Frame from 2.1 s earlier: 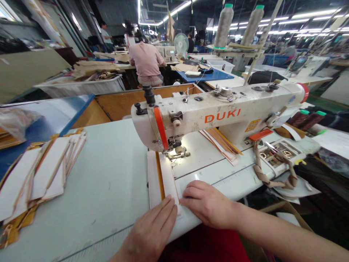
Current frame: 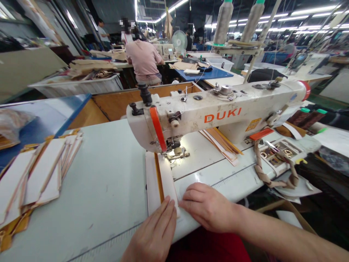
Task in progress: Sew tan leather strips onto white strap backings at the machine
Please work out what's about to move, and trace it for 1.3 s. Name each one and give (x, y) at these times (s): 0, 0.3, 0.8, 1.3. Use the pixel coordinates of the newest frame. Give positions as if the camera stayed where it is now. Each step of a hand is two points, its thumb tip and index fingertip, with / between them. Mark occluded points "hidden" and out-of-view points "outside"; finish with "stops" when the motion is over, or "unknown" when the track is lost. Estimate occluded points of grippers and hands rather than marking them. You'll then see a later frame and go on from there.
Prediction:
tan zipper panel with white backing strips: (161, 182) (160, 182) (159, 182) (157, 170)
left hand: (166, 227)/(178, 212) (162, 226)/(177, 213) (161, 222)/(173, 212) (160, 192)/(170, 185)
right hand: (188, 212)/(179, 210) (184, 215)/(178, 212) (184, 216)/(177, 213) (175, 187)/(175, 188)

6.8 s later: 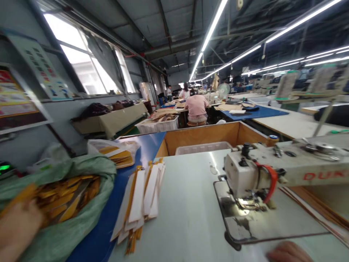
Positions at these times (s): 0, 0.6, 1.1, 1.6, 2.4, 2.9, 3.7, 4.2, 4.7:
tan leather zipper panel: hidden hidden (202, 245) (219, 243) (216, 234) (228, 260) (227, 251) (226, 253) outside

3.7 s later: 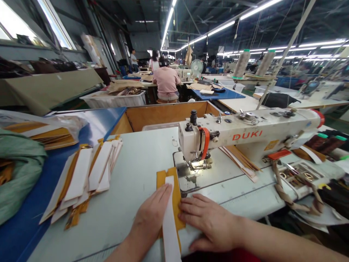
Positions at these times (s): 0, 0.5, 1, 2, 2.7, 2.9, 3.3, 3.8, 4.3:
tan leather zipper panel: (174, 204) (173, 206) (186, 217) (178, 217) (178, 214) (178, 214) (176, 223) (178, 229) (179, 228)
white backing strip: (170, 222) (169, 224) (180, 227) (187, 213) (188, 210) (188, 209) (188, 213) (190, 218) (191, 217)
left hand: (163, 202)/(172, 188) (165, 204)/(171, 186) (174, 202)/(181, 185) (180, 195)/(189, 184) (183, 195)/(189, 184) (182, 194)/(190, 184) (180, 192)/(189, 185) (181, 192)/(191, 184) (185, 190)/(191, 184)
right hand: (191, 257)/(178, 220) (180, 218)/(174, 213) (187, 221)/(182, 205) (193, 232)/(188, 218) (193, 234)/(188, 218) (193, 232)/(189, 217) (191, 214)/(188, 203) (190, 203)/(190, 203) (190, 201)/(193, 203)

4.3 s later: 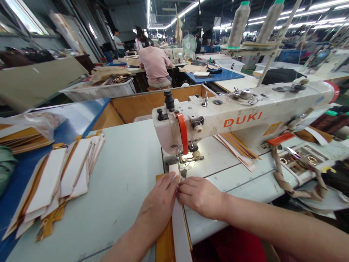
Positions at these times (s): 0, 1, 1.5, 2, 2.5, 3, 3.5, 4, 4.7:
tan leather zipper panel: (166, 229) (177, 206) (175, 208) (173, 192) (174, 194) (174, 195) (175, 194) (175, 195) (173, 192)
white backing strip: (179, 217) (188, 200) (187, 200) (185, 189) stops
left hand: (173, 188)/(180, 180) (180, 173)/(185, 166) (180, 174)/(186, 166) (191, 239)/(196, 220) (182, 243)/(197, 228) (184, 244)/(198, 229) (183, 245)/(199, 230) (187, 243)/(199, 229) (189, 238)/(197, 225)
right hand: (178, 200)/(182, 201) (183, 182)/(186, 184) (183, 183)/(185, 184) (207, 214)/(197, 207) (210, 226)/(201, 221) (210, 226)/(200, 220) (210, 226)/(201, 221) (210, 226)/(201, 221) (207, 230)/(202, 225)

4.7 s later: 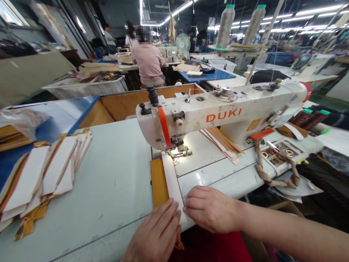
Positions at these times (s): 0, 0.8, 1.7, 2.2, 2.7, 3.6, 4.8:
tan leather zipper panel: (160, 186) (160, 185) (159, 168) (162, 167) (144, 173) (125, 199) (132, 191)
white backing strip: (172, 183) (172, 182) (169, 165) (169, 157) (153, 164) (109, 184) (118, 190)
left hand: (173, 227)/(182, 216) (169, 228)/(181, 216) (165, 184)/(172, 178) (163, 163)/(167, 158) (147, 193)/(160, 181) (143, 200)/(150, 200) (118, 168)/(119, 161)
right hand: (191, 219)/(187, 216) (189, 218)/(189, 219) (176, 178)/(180, 180) (174, 163)/(176, 167) (178, 164)/(178, 167) (189, 228)/(183, 234) (238, 145)/(233, 147)

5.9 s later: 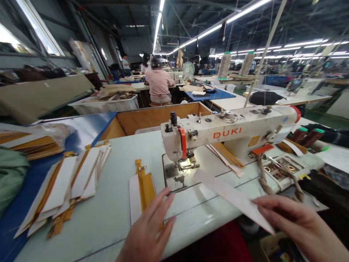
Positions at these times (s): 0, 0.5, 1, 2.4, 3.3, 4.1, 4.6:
tan leather zipper panel: (145, 200) (151, 209) (151, 212) (177, 225) (172, 218) (168, 204) (168, 200)
white backing strip: (135, 200) (135, 217) (136, 231) (159, 190) hidden hidden hidden
white backing strip: (234, 198) (141, 220) (149, 214) (174, 222) (161, 217) (163, 204) (161, 199)
left hand: (169, 217)/(174, 195) (133, 203)/(139, 191) (140, 202)/(148, 190) (166, 218)/(174, 198) (157, 197)/(166, 180) (155, 198)/(169, 184) (168, 172)/(169, 172)
right hand: (258, 208)/(251, 206) (168, 235)/(160, 217) (156, 237)/(154, 216) (177, 233)/(173, 211) (174, 224)/(169, 203) (168, 221)/(166, 203) (169, 214)/(167, 204)

